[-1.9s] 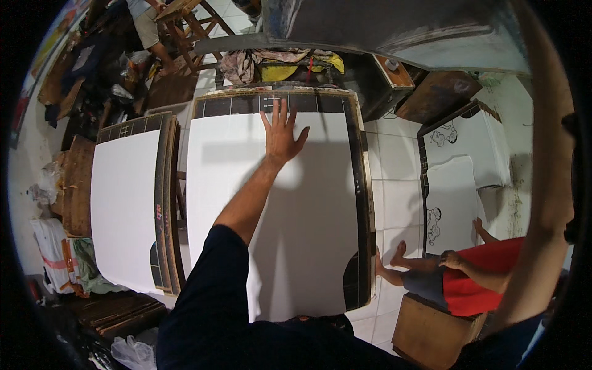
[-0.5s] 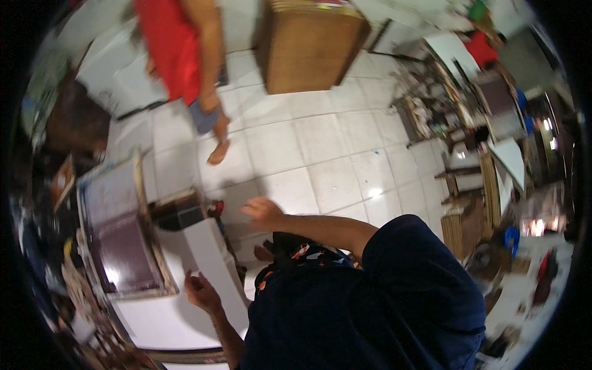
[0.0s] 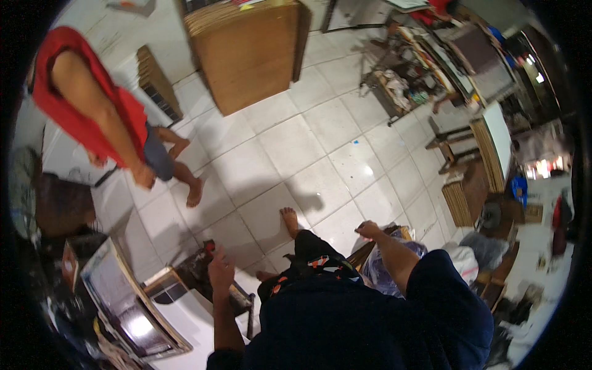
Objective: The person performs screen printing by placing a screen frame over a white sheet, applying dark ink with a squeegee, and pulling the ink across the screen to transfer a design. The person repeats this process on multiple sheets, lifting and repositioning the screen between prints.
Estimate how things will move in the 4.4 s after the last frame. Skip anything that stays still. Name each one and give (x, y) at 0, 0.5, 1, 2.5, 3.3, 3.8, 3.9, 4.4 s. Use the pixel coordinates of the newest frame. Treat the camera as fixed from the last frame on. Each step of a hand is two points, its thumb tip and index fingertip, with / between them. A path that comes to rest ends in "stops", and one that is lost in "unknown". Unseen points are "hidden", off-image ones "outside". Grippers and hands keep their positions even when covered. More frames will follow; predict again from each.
left hand: (233, 255)/(227, 246) (264, 277)/(250, 274) (223, 270)/(212, 263) (396, 73)/(469, 76) outside outside outside outside
right hand: (353, 228)/(359, 229) (304, 147)/(304, 147) (314, 113)/(320, 102) (325, 139)/(330, 141) (321, 115)/(324, 119) (334, 99)/(336, 103) (334, 98)/(336, 103) (317, 95)/(320, 101)

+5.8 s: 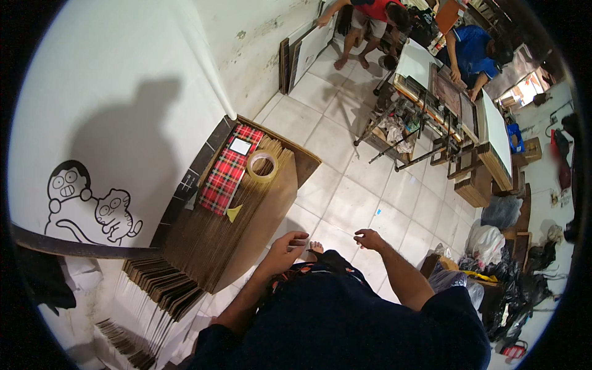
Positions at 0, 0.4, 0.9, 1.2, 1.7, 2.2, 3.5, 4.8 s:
white ink bucket: (388, 63) (388, 63) (388, 63) (390, 34) (392, 42) (415, 160) outside outside
green-handled spatula: hidden hidden (378, 38) (378, 38) (378, 38) (378, 38) outside outside
left hand: (302, 247)/(306, 235) (306, 227)/(308, 218) (337, 161)/(337, 159) (334, 120)/(333, 120) (327, 63)/(327, 70) (360, 188)/(350, 187) outside outside
right hand: (354, 237)/(355, 234) (356, 188)/(351, 190) (370, 84)/(367, 88) (366, 70)/(364, 79) (375, 91)/(377, 93) (394, 161)/(386, 157) outside outside

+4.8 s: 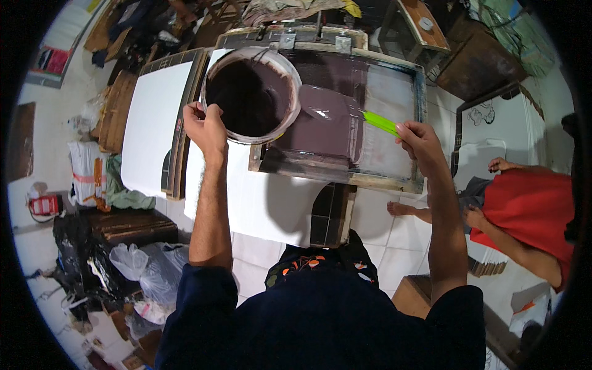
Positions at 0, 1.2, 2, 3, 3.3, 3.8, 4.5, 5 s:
white ink bucket: (251, 95) (249, 88) (283, 91) (380, 304) (373, 308) (367, 308) stops
green-handled spatula: (370, 117) (362, 159) (344, 106) (361, 317) stops
left hand: (213, 106)/(206, 109) (209, 92)/(203, 93) (252, 83)/(242, 82) (361, 281)/(366, 263) (286, 271)/(284, 259) (254, 266)/(251, 258) (279, 262)/(269, 248) (287, 262)/(276, 249)
right hand: (397, 126)/(397, 141) (384, 173)/(386, 174) (356, 117)/(364, 112) (361, 314)/(361, 310) (360, 310)/(358, 306) (349, 304)/(348, 299) (317, 187)/(316, 173) (389, 211)/(390, 199)

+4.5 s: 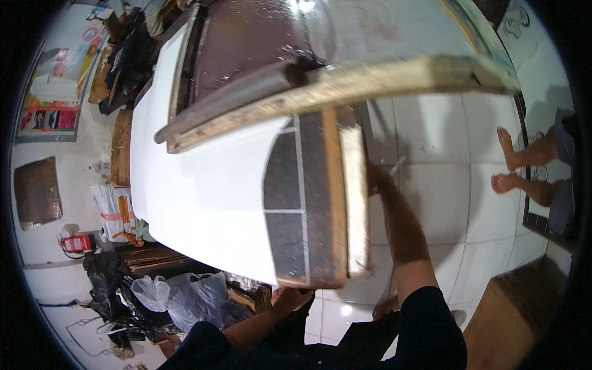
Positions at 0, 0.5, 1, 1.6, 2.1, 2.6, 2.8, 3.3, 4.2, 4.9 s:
wooden screen printing frame: (328, 51) (328, 51) (328, 51) (328, 51) (328, 51) (328, 51) (328, 51) (328, 51) (334, 37) (332, 46)
ink-stained squeegee: (236, 97) (236, 97) (236, 97) (236, 97) (236, 97) (236, 97) (236, 97) (236, 97) (244, 95) (246, 16)
spray bottle with purple nozzle: hidden (469, 192) (501, 53) (411, 54) (396, 176) hidden hidden hidden hidden hidden
left hand: (313, 293)/(299, 275) (324, 293)/(309, 276) (326, 289)/(312, 273) (328, 279)/(323, 269) (325, 271)/(315, 264) (325, 273)/(316, 266) (326, 277)/(317, 271) (275, 284)/(266, 272) (247, 172)/(206, 128) (244, 181)/(207, 138)
right hand: (353, 178)/(347, 159) (474, 174)/(468, 146) outside/(455, 18) (344, 40)/(379, 74) (393, 179)/(402, 167) (329, 187)/(327, 174) (343, 181)/(347, 164) (298, 171)/(295, 118) (276, 108)/(258, 86) (263, 18)/(256, 8)

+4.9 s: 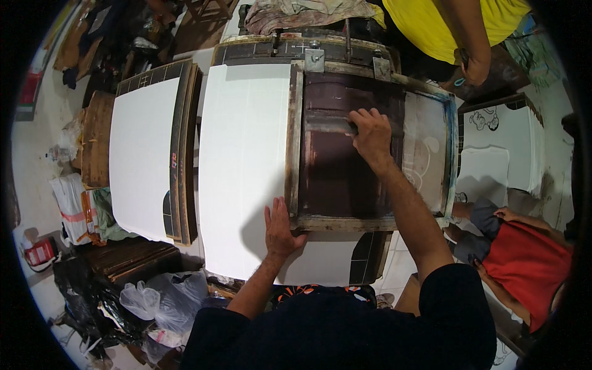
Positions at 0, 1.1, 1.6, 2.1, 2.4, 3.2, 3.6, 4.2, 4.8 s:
wooden screen printing frame: (370, 148) (370, 156) (372, 146) (374, 151) (375, 149) (374, 151) (390, 147) (421, 28) (418, 5)
ink-stained squeegee: (347, 126) (347, 95) (346, 213) (355, 195) (350, 207) (355, 175) (367, 229) hidden hidden
left hand: (305, 230)/(282, 201) (304, 230)/(281, 202) (307, 224)/(282, 197) (300, 225)/(279, 193) (300, 225)/(281, 195) (299, 228)/(279, 200) (312, 236)/(268, 194) (190, 216)/(199, 219) (190, 227)/(190, 226)
right hand: (352, 127)/(352, 118) (351, 101)/(351, 87) (348, 223)/(346, 209) (359, 204)/(354, 189) (356, 213)/(353, 199) (359, 181)/(357, 168) (354, 229)/(374, 218) unknown

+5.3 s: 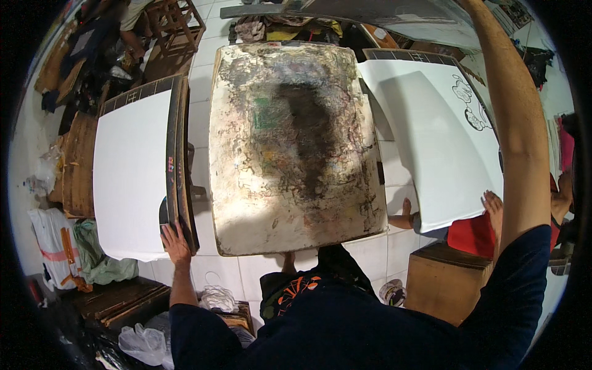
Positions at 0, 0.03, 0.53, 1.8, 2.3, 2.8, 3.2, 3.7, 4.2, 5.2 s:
wooden screen printing frame: (379, 14) (383, 14) (390, 16) outside (385, 3) (367, 110) (354, 122) (348, 127) stops
ink-stained squeegee: hidden hidden hidden hidden hidden (353, 151) (339, 151) (331, 74) (328, 76) (341, 144)
board with white sheet: (137, 171) (137, 170) (171, 155) (282, 160) (281, 155) (264, 165) stops
left hand: (183, 235)/(176, 220) (182, 235)/(175, 217) (260, 185)/(260, 156) (219, 218)/(196, 222) (217, 206)/(197, 211) (279, 161)/(299, 155) (303, 191)/(284, 167) (302, 207)/(279, 175) (304, 206)/(280, 175) (303, 201)/(282, 170)
right hand: outside outside outside outside outside (342, 158)/(355, 142) (342, 157)/(339, 147) (333, 74)/(327, 69) (331, 79)/(326, 70) (341, 157)/(338, 140)

